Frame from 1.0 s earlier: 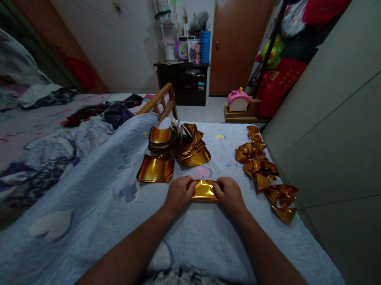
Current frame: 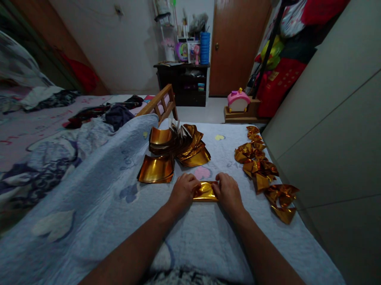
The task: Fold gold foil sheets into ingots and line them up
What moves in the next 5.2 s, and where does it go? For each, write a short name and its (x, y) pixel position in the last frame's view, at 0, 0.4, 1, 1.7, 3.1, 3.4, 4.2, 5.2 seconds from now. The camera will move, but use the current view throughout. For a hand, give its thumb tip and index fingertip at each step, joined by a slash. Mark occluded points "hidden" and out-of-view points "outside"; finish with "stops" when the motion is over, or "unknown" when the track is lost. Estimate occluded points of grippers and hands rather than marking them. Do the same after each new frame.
gold foil sheet with white backing: (205, 191) (206, 191) (204, 191) (202, 191) (202, 192) (203, 188) (204, 183) (201, 174)
left hand: (197, 187)/(201, 189) (201, 191)/(201, 189) (201, 198)/(202, 188) (196, 200)/(203, 188) (197, 204)/(203, 189) (201, 196)/(204, 195) (199, 189)/(201, 179) (194, 181)/(197, 181)
right hand: (215, 183)/(215, 182) (212, 187)/(209, 189) (205, 194)/(209, 187) (201, 198)/(209, 187) (206, 203)/(204, 196) (205, 195)/(203, 195) (210, 187)/(206, 186) (222, 184)/(218, 171)

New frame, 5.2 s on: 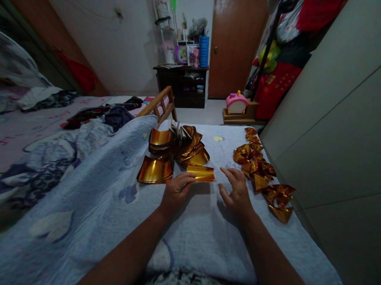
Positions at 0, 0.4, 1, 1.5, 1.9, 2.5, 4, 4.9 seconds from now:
gold foil sheet with white backing: (201, 174) (204, 182) (205, 186) stops
left hand: (193, 182)/(196, 181) (200, 190)/(202, 190) (198, 193)/(200, 196) (197, 192)/(198, 194) stops
right hand: (221, 184)/(217, 171) (212, 190)/(208, 192) (212, 192)/(210, 194) (214, 189)/(214, 192) (214, 189)/(215, 192) (214, 190)/(215, 192) (202, 188)/(208, 187) (217, 189)/(224, 183)

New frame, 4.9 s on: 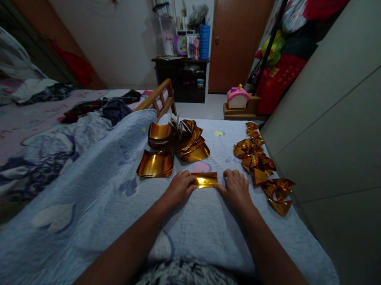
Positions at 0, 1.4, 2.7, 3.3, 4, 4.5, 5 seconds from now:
gold foil sheet with white backing: (205, 180) (203, 179) (204, 171) (204, 174) (206, 177) (208, 174) (203, 173)
left hand: (195, 186)/(197, 186) (198, 180)/(199, 180) (199, 174)/(201, 178) (198, 172)/(195, 175) (198, 177)/(192, 169) (207, 190)/(206, 174) (199, 179)/(205, 174)
right hand: (216, 183)/(223, 178) (210, 182)/(208, 184) (216, 179)/(208, 178) (212, 181)/(211, 174) (210, 184)/(210, 184) (208, 185)/(206, 180) (207, 186)/(206, 176)

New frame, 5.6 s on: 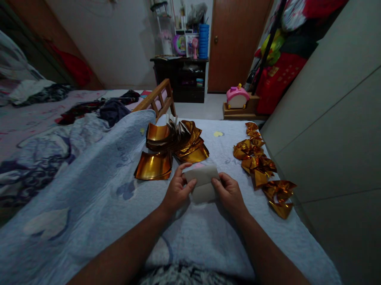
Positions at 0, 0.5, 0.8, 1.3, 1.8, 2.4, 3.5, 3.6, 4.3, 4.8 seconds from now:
gold foil sheet with white backing: (202, 184) (206, 186) (200, 179) (199, 179) (199, 179) (203, 178) stops
left hand: (196, 180)/(192, 165) (200, 186)/(204, 183) (196, 180)/(197, 175) (196, 181)/(196, 175) (200, 186)/(198, 177) (196, 182)/(202, 182) (201, 185)/(198, 183) (201, 186)/(198, 183) (202, 186)/(196, 186) (202, 187)/(197, 187)
right hand: (212, 180)/(212, 184) (215, 177)/(217, 170) (216, 187)/(214, 167) (212, 192)/(203, 185) (206, 190)/(205, 189) (210, 180)/(212, 183) (211, 180)/(210, 180) (212, 179)/(210, 182) (212, 180)/(211, 183) (212, 183)/(216, 190)

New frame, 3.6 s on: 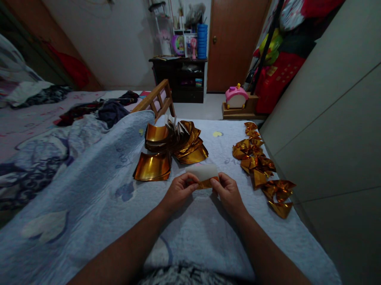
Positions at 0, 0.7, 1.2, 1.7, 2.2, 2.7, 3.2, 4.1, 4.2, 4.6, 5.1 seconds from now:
right hand: (211, 180)/(210, 182) (211, 181)/(210, 183) (211, 184)/(215, 191) (211, 183)/(215, 191) (212, 183)/(217, 191) (211, 182)/(213, 188) stops

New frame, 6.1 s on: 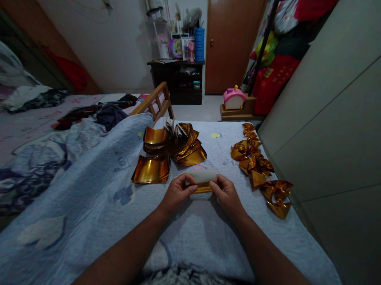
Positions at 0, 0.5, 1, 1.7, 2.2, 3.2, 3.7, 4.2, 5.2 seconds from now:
left hand: (199, 187)/(193, 185) (199, 187)/(193, 185) (199, 186)/(192, 181) (200, 187)/(194, 182) (199, 186)/(193, 186) (200, 186)/(191, 172) (199, 190)/(193, 186) (197, 190)/(192, 186) (196, 186)/(195, 177)
right hand: (209, 183)/(212, 187) (210, 182)/(209, 186) (211, 180)/(211, 184) (212, 180)/(212, 182) (211, 180)/(212, 180) (212, 182)/(211, 185) (212, 187)/(211, 189) (211, 189)/(212, 195) (211, 182)/(212, 186)

